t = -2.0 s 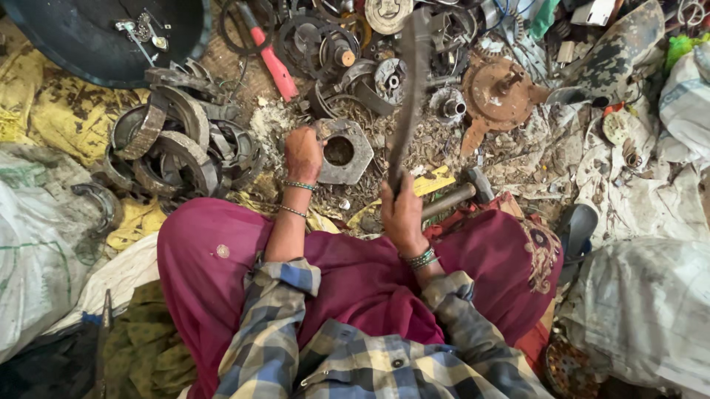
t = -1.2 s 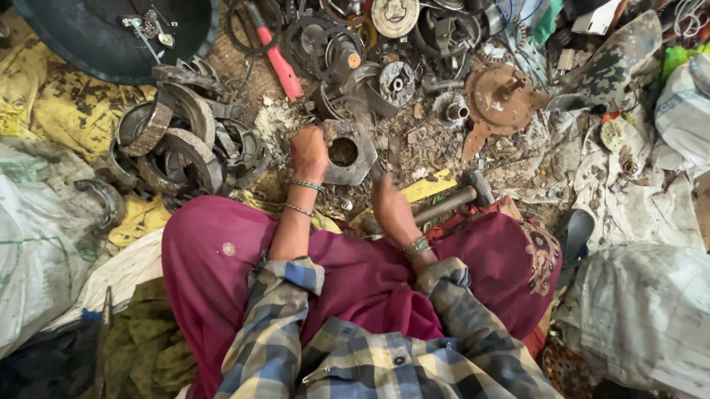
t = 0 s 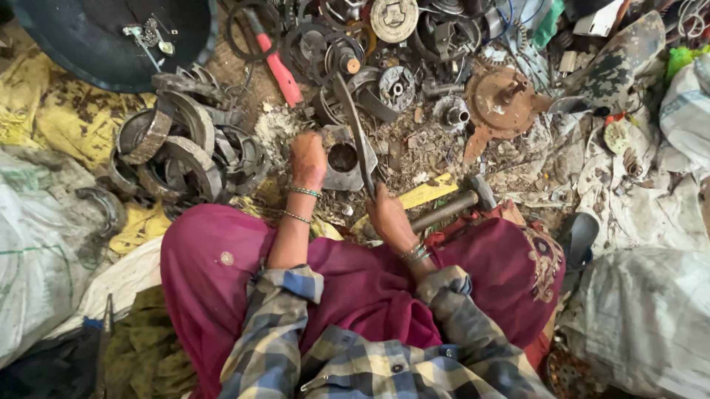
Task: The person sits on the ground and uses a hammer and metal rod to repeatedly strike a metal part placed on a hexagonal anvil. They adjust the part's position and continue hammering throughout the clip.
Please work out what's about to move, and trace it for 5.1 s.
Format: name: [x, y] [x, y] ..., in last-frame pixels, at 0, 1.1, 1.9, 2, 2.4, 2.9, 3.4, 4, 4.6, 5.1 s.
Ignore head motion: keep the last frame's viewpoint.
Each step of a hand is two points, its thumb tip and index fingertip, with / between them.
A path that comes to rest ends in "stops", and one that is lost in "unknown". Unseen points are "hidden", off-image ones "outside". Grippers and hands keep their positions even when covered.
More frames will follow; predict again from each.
curved metal chopping blade: [357, 133] [364, 127] [469, 105] [409, 108] [462, 105] [423, 103] [415, 95] [453, 90] [466, 121] [464, 116]
left hand: [315, 138]/[317, 141] [319, 137]/[317, 141] [328, 140]/[325, 140] [330, 145]/[322, 144] [326, 139]/[324, 141] [330, 143]/[326, 144] [330, 142]/[327, 142] [331, 146]/[325, 141] [334, 138]/[331, 140] [333, 150]/[328, 148]
right hand: [368, 197]/[376, 186] [368, 193]/[384, 181] [397, 180]/[408, 173] [384, 181]/[395, 175] [398, 184]/[406, 178] [390, 185]/[398, 183] [392, 184]/[401, 173] [407, 174]/[416, 166] [392, 186]/[401, 184] [402, 194]/[412, 187]

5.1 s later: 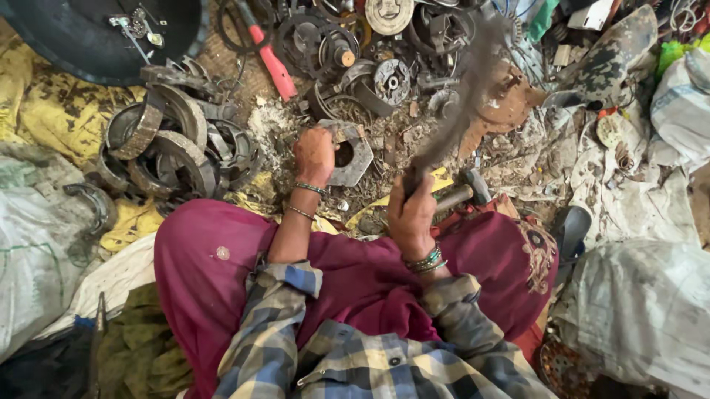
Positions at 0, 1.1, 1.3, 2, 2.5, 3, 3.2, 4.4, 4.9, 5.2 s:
curved metal chopping blade: [461, 109] [443, 93] [374, 123] [372, 135] [371, 135] [354, 129] [414, 97] [423, 96] [392, 106] [351, 129]
left hand: [329, 144]/[324, 142] [298, 124]/[304, 114] [298, 124]/[304, 115] [325, 134]/[323, 131] [293, 124]/[296, 113] [284, 121]/[306, 113] [318, 128]/[289, 108] [320, 127]/[294, 109] [288, 125]/[303, 116] [283, 126]/[303, 115]
right hand: [400, 187]/[409, 180] [398, 181]/[409, 171] [380, 186]/[390, 185] [376, 194]/[385, 186] [376, 192]/[383, 183] [373, 189]/[378, 185] [393, 181]/[404, 171] [393, 184]/[404, 173] [382, 188]/[389, 185] [372, 190]/[380, 185]

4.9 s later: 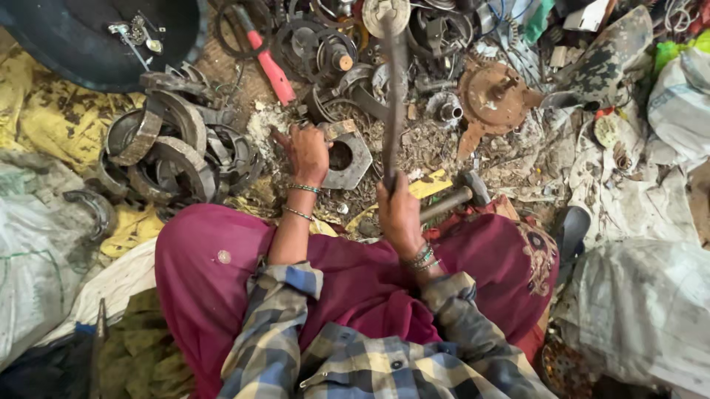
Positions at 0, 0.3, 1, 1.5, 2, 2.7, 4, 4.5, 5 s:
curved metal chopping blade: [395, 109] [353, 131] [392, 131] [367, 130] [362, 144] [335, 148] [332, 143] stops
small curved brake shoe: [334, 130] [331, 129] [337, 131] [319, 122] [307, 128] stops
left hand: [291, 127]/[306, 118] [286, 128]/[306, 117] [321, 132]/[303, 115] [328, 135]/[313, 119] [295, 114]/[295, 131] [299, 115]/[294, 123] [302, 126]/[287, 97] [298, 120]/[285, 98] [297, 120]/[282, 97]
right hand: [385, 191]/[392, 187] [375, 192]/[383, 188] [386, 190]/[399, 183] [369, 198]/[379, 186] [365, 202]/[374, 197] [354, 215]/[360, 203] [349, 213]/[357, 193] [349, 213]/[360, 199] [350, 211]/[363, 199]

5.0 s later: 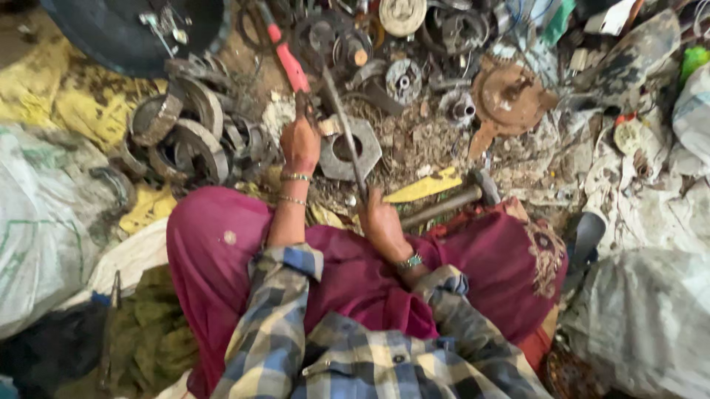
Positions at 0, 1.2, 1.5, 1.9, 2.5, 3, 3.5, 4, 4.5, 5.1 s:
curved metal chopping blade: [346, 131] [434, 107] [346, 133] [344, 122] [346, 131] [341, 124] [337, 118] [342, 114] [349, 108] [337, 133]
right hand: [359, 203]/[372, 191] [372, 188]/[383, 175] [357, 199]/[368, 190] [359, 186]/[368, 182] [359, 191]/[373, 175] [361, 180]/[368, 177] [352, 180]/[360, 174] [356, 179]/[364, 173] [355, 175]/[365, 169] [353, 198]/[361, 187]

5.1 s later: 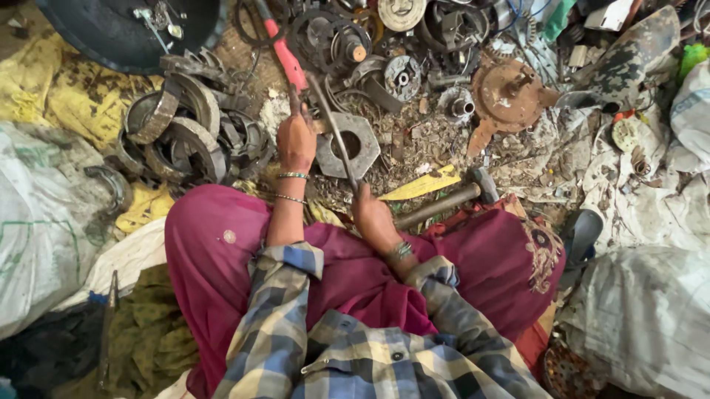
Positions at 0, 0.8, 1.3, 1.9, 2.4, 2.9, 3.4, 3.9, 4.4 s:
curved metal chopping blade: [335, 131] [409, 112] [435, 129] [347, 129] [338, 131] [344, 138] [425, 120] [423, 136] [410, 124]
small curved brake shoe: [316, 124] [317, 122] [317, 122] [315, 122] [313, 122] [306, 121] [335, 127] [358, 153] [358, 161]
left hand: [307, 106]/[290, 84] [303, 109]/[287, 89] [304, 111]/[287, 90] [303, 108]/[287, 88] [303, 108]/[287, 87] [283, 104]/[288, 111] [346, 128]/[343, 123] [360, 166]/[350, 149] [370, 171]/[362, 164]
right hand: [352, 196]/[360, 185] [371, 190]/[384, 182] [374, 190]/[384, 186] [361, 197]/[372, 193] [356, 195]/[366, 191] [356, 205]/[365, 194] [408, 188]/[413, 184] [411, 194]/[423, 181] [402, 194]/[412, 186]

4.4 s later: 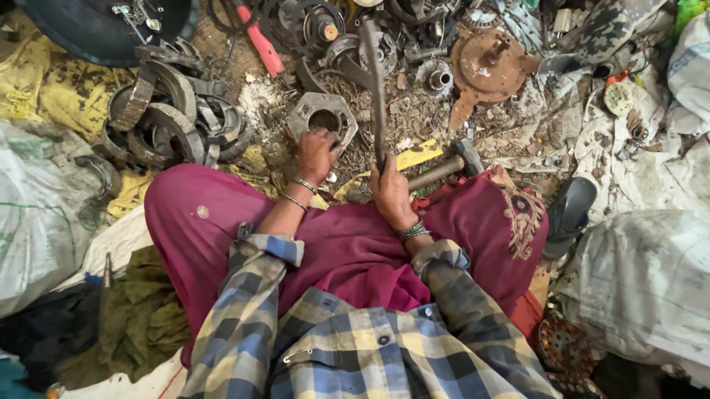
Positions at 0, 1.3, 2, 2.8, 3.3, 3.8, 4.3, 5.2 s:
curved metal chopping blade: [377, 98] [372, 99] [382, 109] [368, 92] [376, 81] [373, 97] [382, 97] [388, 128]
small curved brake shoe: [332, 140] [327, 127] [309, 106] [308, 104] [314, 108] [327, 108] [323, 109] [169, 104]
left hand: [344, 150]/[336, 143] [329, 131]/[322, 126] [312, 121]/[304, 101] [312, 119]/[302, 103] [313, 121]/[310, 101] [322, 122]/[320, 103] [319, 123]/[315, 104] [198, 96]/[144, 113]

